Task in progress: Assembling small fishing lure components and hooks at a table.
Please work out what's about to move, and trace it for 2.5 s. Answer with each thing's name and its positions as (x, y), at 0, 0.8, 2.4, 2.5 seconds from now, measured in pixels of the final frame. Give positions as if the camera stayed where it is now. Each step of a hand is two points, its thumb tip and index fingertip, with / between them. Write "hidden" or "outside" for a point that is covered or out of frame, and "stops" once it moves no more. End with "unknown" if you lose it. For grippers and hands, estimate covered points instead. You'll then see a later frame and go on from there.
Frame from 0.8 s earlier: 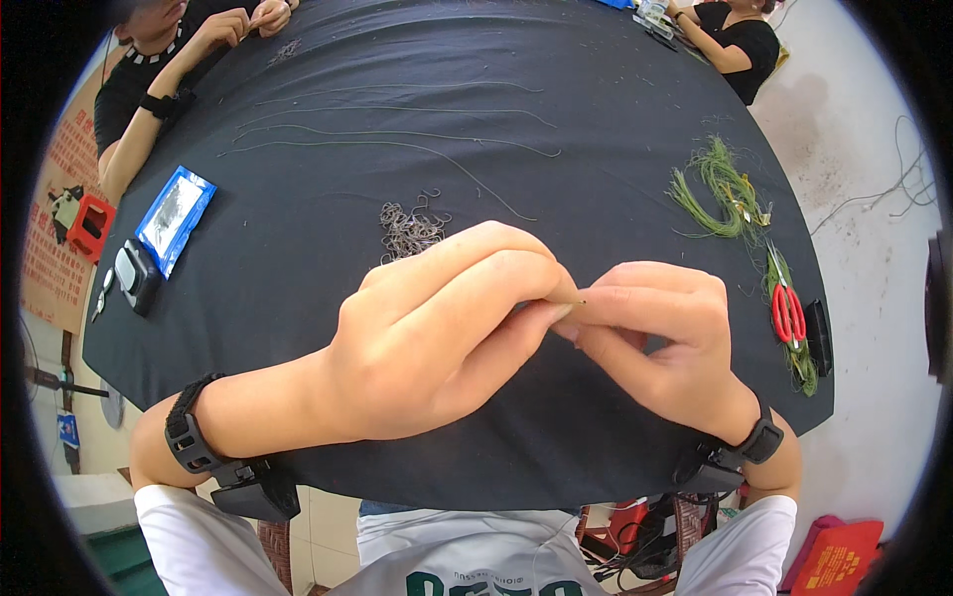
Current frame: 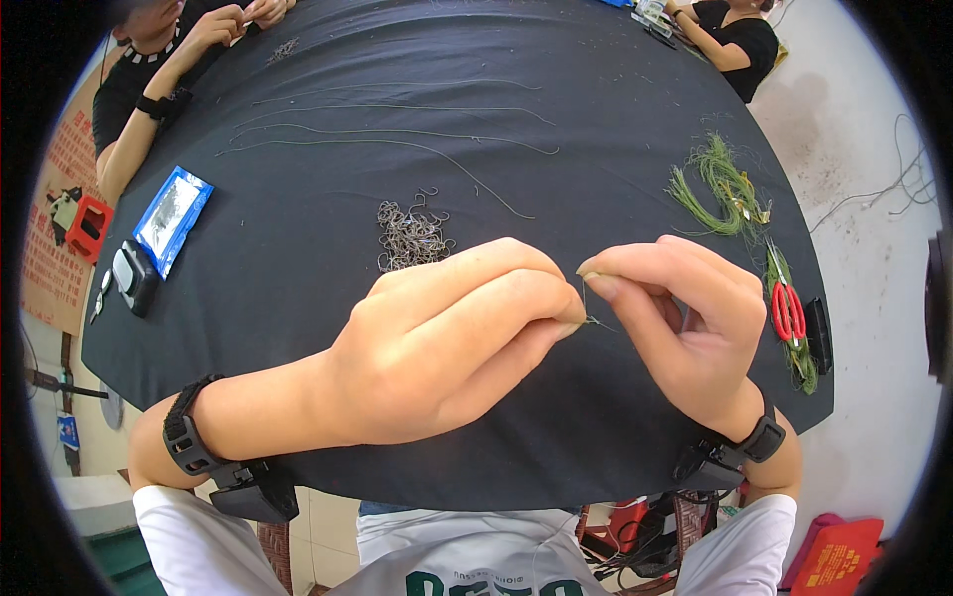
left hand: (544, 321)/(564, 304) (529, 309)/(553, 298) (530, 299)/(555, 294) (531, 300)/(556, 296)
right hand: (606, 279)/(602, 267) (582, 298)/(573, 286) (604, 311)/(606, 295) (606, 305)/(608, 291)

